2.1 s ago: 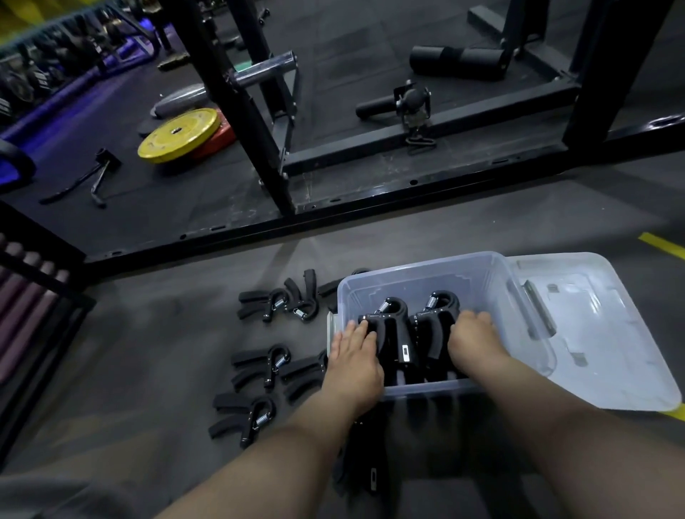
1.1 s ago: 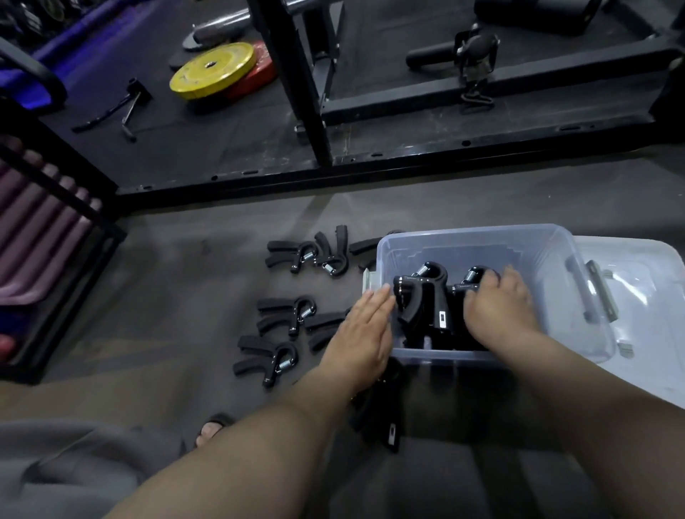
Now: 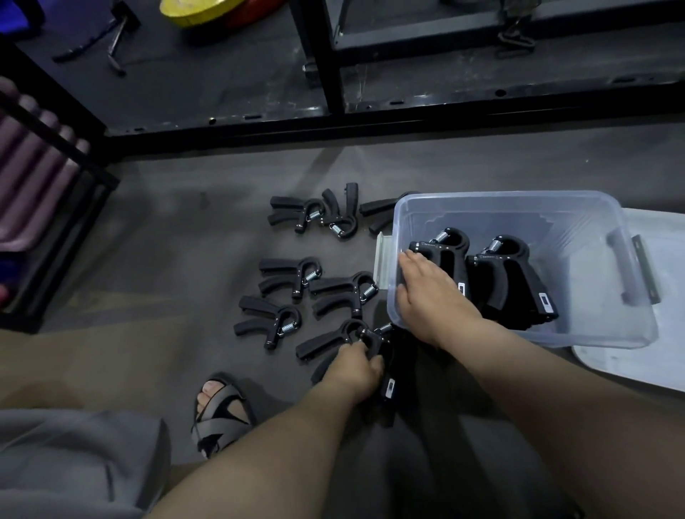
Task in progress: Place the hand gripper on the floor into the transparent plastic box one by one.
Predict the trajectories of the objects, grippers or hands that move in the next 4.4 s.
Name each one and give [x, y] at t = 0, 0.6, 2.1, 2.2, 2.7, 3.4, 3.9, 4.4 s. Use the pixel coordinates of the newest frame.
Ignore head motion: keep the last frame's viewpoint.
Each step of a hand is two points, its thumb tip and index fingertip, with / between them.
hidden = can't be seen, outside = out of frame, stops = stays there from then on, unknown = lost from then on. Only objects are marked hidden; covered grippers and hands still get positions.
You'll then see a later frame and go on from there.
black hand gripper: [382, 375] [338, 236] [552, 284] [543, 280] [544, 281] [543, 291] hidden hidden
left hand: [379, 355]/[366, 356] [334, 250]/[330, 253] [426, 277]/[425, 247] [426, 278]/[424, 249] [428, 281]/[422, 258] [407, 284]/[412, 255] [344, 284]/[335, 263] [323, 298]/[322, 286]
right hand: [402, 281]/[403, 249] [403, 278]/[402, 250] [547, 280]/[540, 288] [547, 283]/[537, 289] [536, 291]/[525, 295] [520, 267]/[520, 274] [419, 245]/[429, 224] [368, 260]/[383, 224]

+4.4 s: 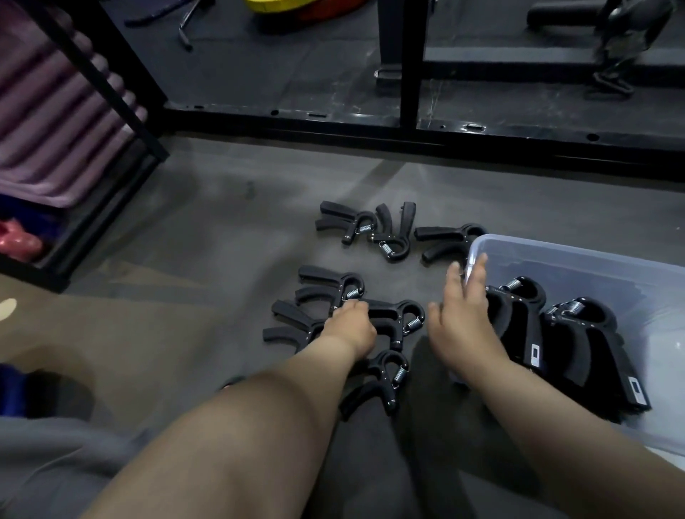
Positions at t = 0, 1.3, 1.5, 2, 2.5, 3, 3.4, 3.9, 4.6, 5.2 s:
black hand gripper: [390, 320] [395, 273] [443, 264] [594, 321] [660, 357] [637, 348] [619, 352] [612, 358] [609, 358] [625, 361]
left hand: [367, 323]/[365, 308] [386, 275]/[398, 287] [424, 265]/[450, 281] [615, 322]/[590, 287] [489, 331]/[488, 284] [493, 325]/[486, 278] [491, 326]/[489, 279] [490, 327]/[488, 280] [485, 329]/[485, 282] [471, 336]/[484, 283]
right hand: [435, 298]/[456, 261] [437, 310]/[452, 272] [466, 274]/[449, 264] [601, 269]/[583, 283] [660, 340]/[663, 349] [653, 363]/[661, 361] [631, 372]/[626, 365] [624, 384]/[632, 365] [622, 389]/[612, 379] [625, 359]/[626, 376]

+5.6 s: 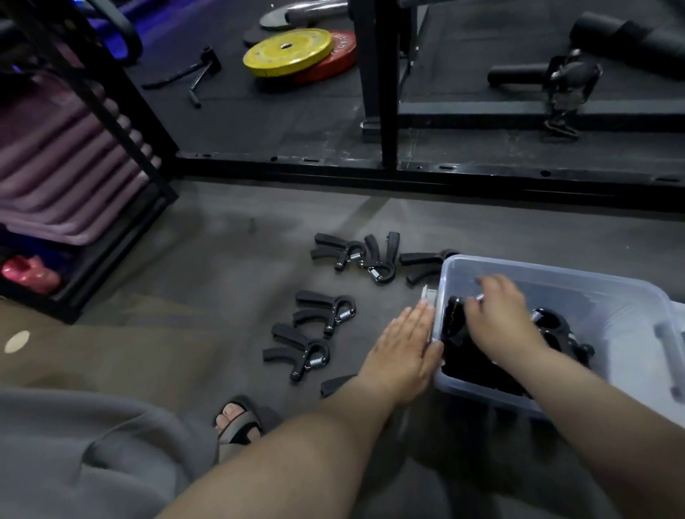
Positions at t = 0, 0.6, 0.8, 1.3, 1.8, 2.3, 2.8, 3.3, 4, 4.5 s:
black hand gripper: [382, 259] [382, 259] [382, 259] [393, 284] [394, 294] [389, 271] [467, 282] [636, 327] [596, 352] [599, 358]
left hand: [437, 342]/[428, 303] [362, 304]/[357, 292] [371, 283]/[370, 267] [380, 281]/[375, 276] [378, 294]/[376, 290] [382, 279]/[375, 299] [461, 286]/[455, 298] [481, 327]/[484, 306] [457, 335]/[460, 301] [458, 336]/[461, 303]
right hand: [473, 301]/[479, 283] [418, 304]/[429, 271] [418, 303]/[431, 267] [415, 303]/[427, 268] [417, 301]/[429, 267] [418, 315]/[435, 279] [465, 267]/[462, 257] [636, 330]/[621, 330] [601, 359]/[600, 357] [617, 371]/[604, 376]

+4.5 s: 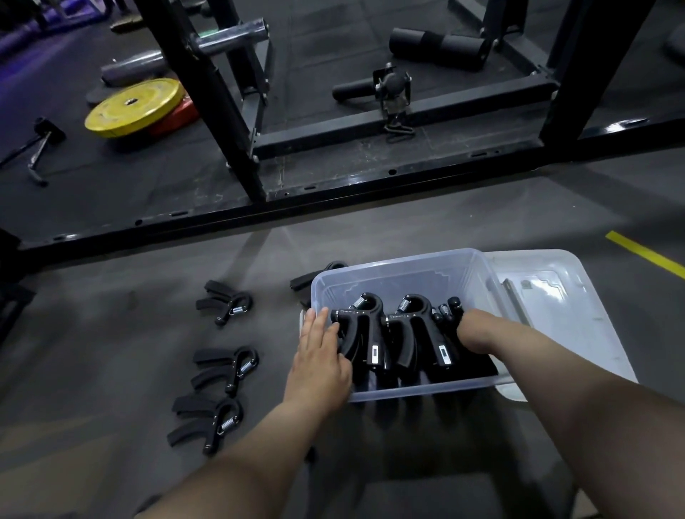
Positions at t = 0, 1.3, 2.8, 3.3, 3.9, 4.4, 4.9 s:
black hand gripper: [459, 323] [456, 331] [458, 334] [458, 331] [463, 349] [466, 346] [465, 332]
left hand: [336, 351]/[334, 317] [334, 352]/[333, 321] [337, 350]/[333, 321] [336, 352]/[332, 322] [337, 350]/[333, 321] [332, 357]/[327, 314] [283, 387]/[277, 355]
right hand: [470, 331]/[467, 337] [457, 350]/[462, 343] [465, 349]/[462, 360] [465, 360]/[469, 367] [454, 319]/[451, 320] [454, 313]/[452, 308] [293, 332]/[307, 296]

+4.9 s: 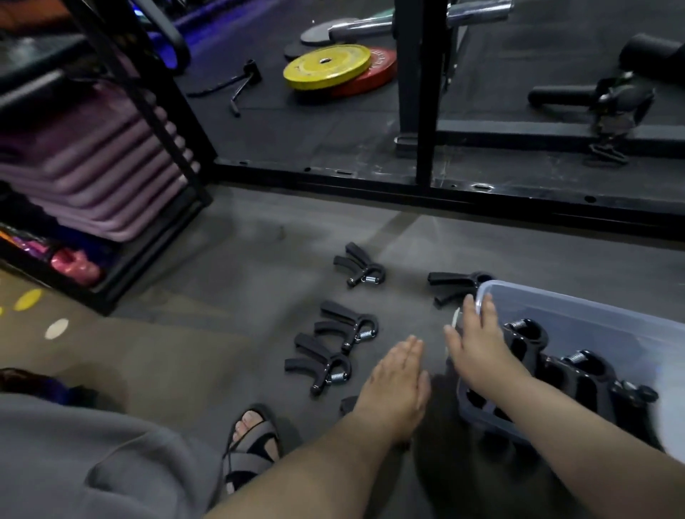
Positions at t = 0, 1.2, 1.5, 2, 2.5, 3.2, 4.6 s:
black hand gripper: [361, 266] [376, 289] [378, 290] [377, 272] [427, 292] [533, 349] [510, 352]
left hand: [426, 375]/[418, 340] [358, 290]/[363, 277] [368, 301]/[365, 278] [366, 278]/[362, 278] [410, 290]/[428, 303] [482, 358]/[488, 327] [506, 372]/[484, 350]
right hand: [448, 326]/[470, 297] [443, 335]/[473, 293] [440, 335]/[474, 291] [443, 329]/[478, 290] [460, 324]/[473, 299] [567, 360]/[565, 360] [539, 348]/[563, 325]

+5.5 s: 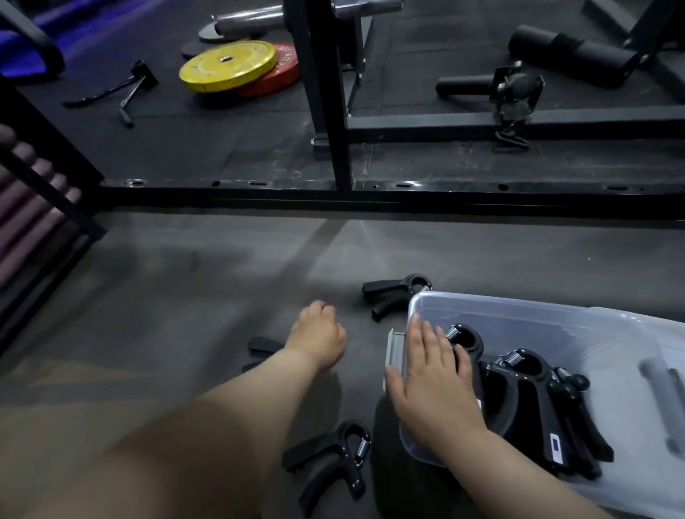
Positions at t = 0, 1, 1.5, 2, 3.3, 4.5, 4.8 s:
black hand gripper: [394, 294] [389, 298] [332, 318] [388, 368] [528, 397] [531, 408] [531, 408]
left hand: [336, 324]/[330, 314] [376, 315]/[368, 280] [317, 319]/[329, 325] [359, 373]/[378, 380] [462, 414]/[461, 376] [323, 443]/[326, 403] [269, 394]/[269, 383]
right hand: [392, 370]/[419, 329] [392, 374]/[420, 332] [394, 364]/[418, 314] [428, 375]/[425, 346] [545, 408]/[569, 389] [392, 393]/[402, 349] [393, 389]/[401, 339]

